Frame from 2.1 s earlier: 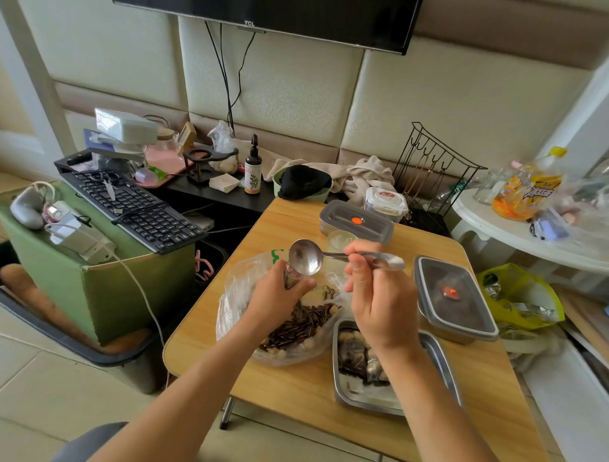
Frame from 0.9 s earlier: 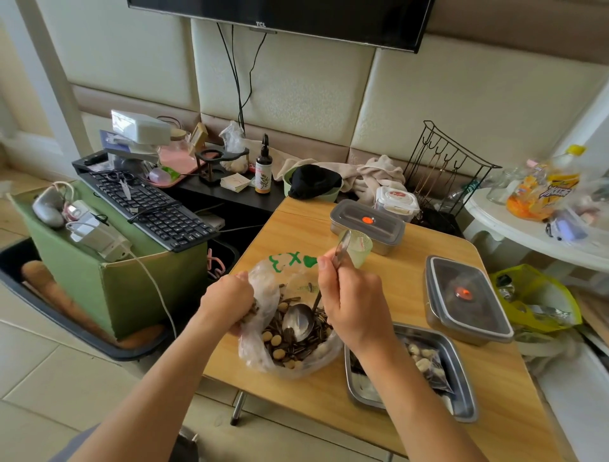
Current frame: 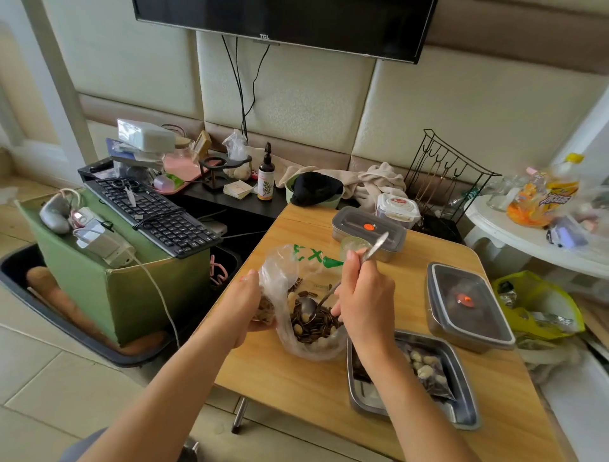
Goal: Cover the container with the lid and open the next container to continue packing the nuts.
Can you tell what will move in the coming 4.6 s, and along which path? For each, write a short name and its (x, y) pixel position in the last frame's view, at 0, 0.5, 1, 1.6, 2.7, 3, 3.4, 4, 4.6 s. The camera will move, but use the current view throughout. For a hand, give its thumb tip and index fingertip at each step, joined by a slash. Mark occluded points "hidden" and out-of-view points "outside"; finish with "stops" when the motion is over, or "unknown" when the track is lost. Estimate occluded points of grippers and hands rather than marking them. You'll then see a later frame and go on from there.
metal spoon: (340, 283) (376, 276) (408, 271) (402, 259) (405, 288) (379, 290) (361, 285) (401, 278) (401, 278)
small zip bag with nuts: (265, 311) (272, 279) (328, 282) (320, 285) (319, 290) (319, 281) (317, 285) (317, 285) (326, 293)
large plastic bag of seeds and peanuts: (304, 307) (313, 305) (320, 312) stops
left hand: (253, 273)/(266, 286) (272, 272)/(265, 268) (334, 286)/(323, 282) (332, 289)/(314, 291) (328, 283)/(318, 281) (336, 287)/(325, 281) (337, 285)/(320, 275) (339, 290)/(315, 263) (346, 308)/(329, 278)
right hand: (356, 252)/(346, 268) (404, 252)/(383, 266) (446, 252)/(422, 264) (428, 243)/(404, 251) (441, 269)/(417, 281) (402, 269)/(389, 294) (369, 272)/(363, 294) (342, 288)/(326, 288) (343, 294)/(339, 295)

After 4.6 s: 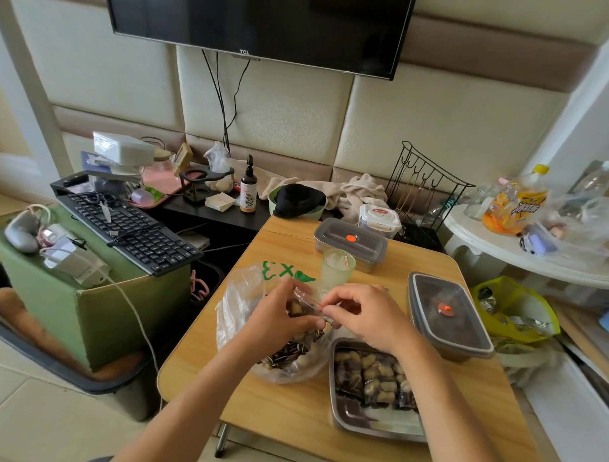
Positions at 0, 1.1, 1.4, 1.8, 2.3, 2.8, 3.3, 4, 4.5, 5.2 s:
left hand: (327, 324)/(310, 292) (322, 303)/(319, 305) (321, 297)/(321, 301) (313, 288)/(315, 293) (311, 286)/(313, 294) (312, 286)/(317, 294) (314, 288)/(317, 294) (320, 289)/(319, 297) (316, 287)/(319, 296) (313, 286)/(317, 292)
right hand: (324, 309)/(320, 310) (333, 302)/(332, 306) (329, 297)/(330, 291) (326, 290)/(326, 295) (325, 288)/(327, 295) (320, 288)/(319, 296) (321, 285)/(317, 298) (321, 293)/(327, 302) (323, 287)/(325, 297) (322, 287)/(323, 296)

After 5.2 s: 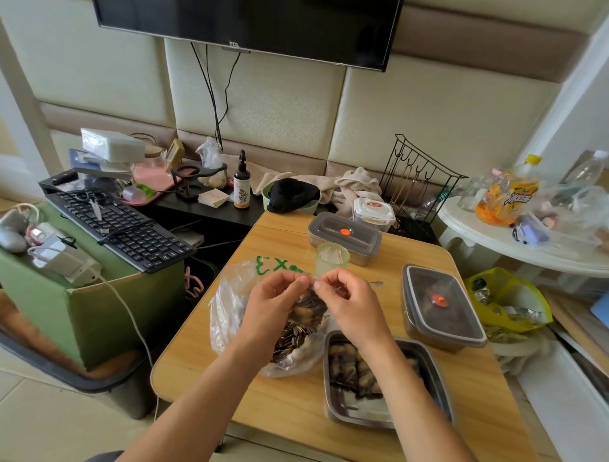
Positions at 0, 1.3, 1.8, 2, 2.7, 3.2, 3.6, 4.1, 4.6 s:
left hand: (306, 280)/(310, 286) (302, 276)/(309, 287) (305, 280)/(309, 287) (299, 274)/(304, 282) (309, 278)/(314, 284) (307, 274)/(314, 285) (306, 276)/(312, 282) (297, 271)/(307, 283) (303, 275)/(309, 285)
right hand: (315, 281)/(317, 289) (312, 282)/(314, 288) (315, 284)/(315, 290) (319, 279)/(320, 286) (326, 278)/(323, 287) stops

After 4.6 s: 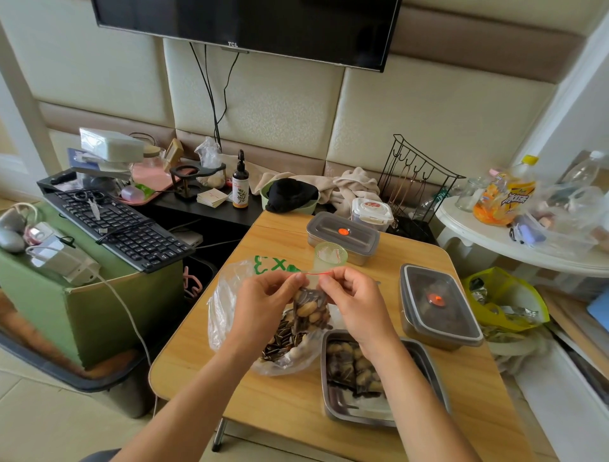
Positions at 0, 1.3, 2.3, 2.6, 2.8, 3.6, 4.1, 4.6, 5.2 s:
left hand: (301, 274)/(307, 284) (304, 283)/(307, 287) (300, 283)/(301, 294) (296, 281)/(297, 294) (295, 280)/(298, 291) (296, 278)/(300, 285) (305, 283)/(307, 288) stops
right hand: (322, 277)/(318, 279) (308, 284)/(306, 290) (323, 278)/(322, 285) (326, 276)/(323, 284) (324, 277)/(319, 284) (318, 277)/(315, 279) (317, 281)/(312, 286) (316, 280)/(310, 285) (314, 283)/(311, 290)

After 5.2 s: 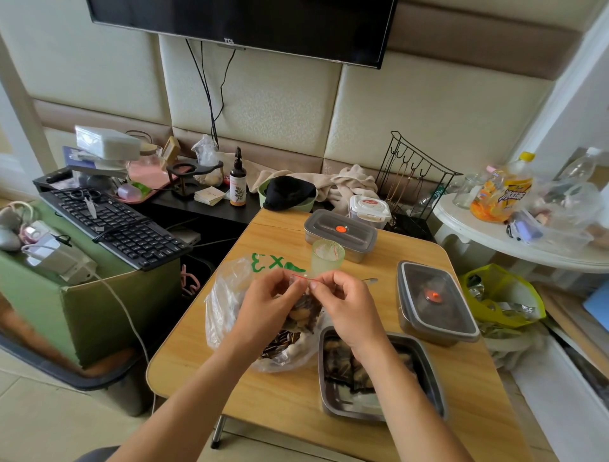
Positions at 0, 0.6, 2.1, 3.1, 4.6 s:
small zip bag with nuts: (304, 307) (303, 305) (303, 308) (366, 341) (362, 364)
left hand: (302, 278)/(304, 287) (298, 275)/(303, 283) (304, 278)/(302, 286) (371, 346)/(364, 319) (351, 342)/(354, 347)
right hand: (311, 280)/(308, 287) (311, 280)/(308, 286) (315, 283)/(317, 289) (384, 319)/(371, 313) (363, 347)/(364, 346)

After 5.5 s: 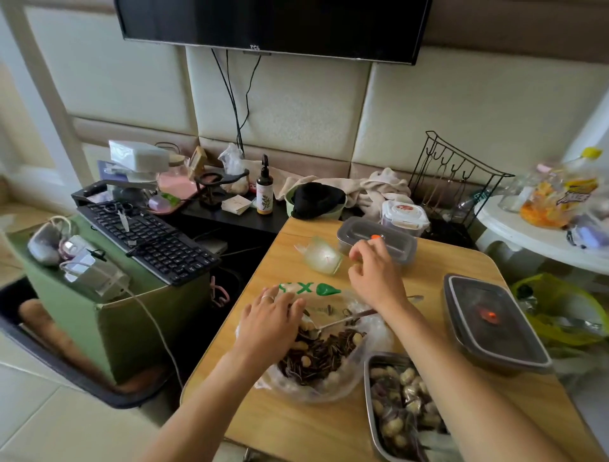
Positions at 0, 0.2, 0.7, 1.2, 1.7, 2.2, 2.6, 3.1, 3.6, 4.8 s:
translucent green cup: (323, 256) (311, 252) (320, 248) (353, 262) (359, 267) stops
small empty clear zip bag: (303, 251) (287, 255) (287, 255) (287, 255) (283, 266) (315, 287) (342, 295) (353, 306) (343, 305) (339, 311)
left hand: (299, 298)/(296, 293) (299, 295)/(298, 297) (301, 292)/(295, 302) (299, 293)/(296, 301) (288, 292)/(288, 300) (315, 271)/(298, 260) (327, 291)/(328, 298) (339, 301)/(336, 310) (339, 299)/(334, 306) (332, 304)/(333, 309)
right hand: (357, 265)/(352, 257) (316, 258)/(305, 230) (316, 255)/(324, 242) (337, 270)/(358, 237) (293, 268)/(286, 268) (328, 279)/(322, 280) (358, 291)/(354, 291) (371, 295)/(368, 297) (355, 292)/(353, 295) (341, 302)/(345, 309)

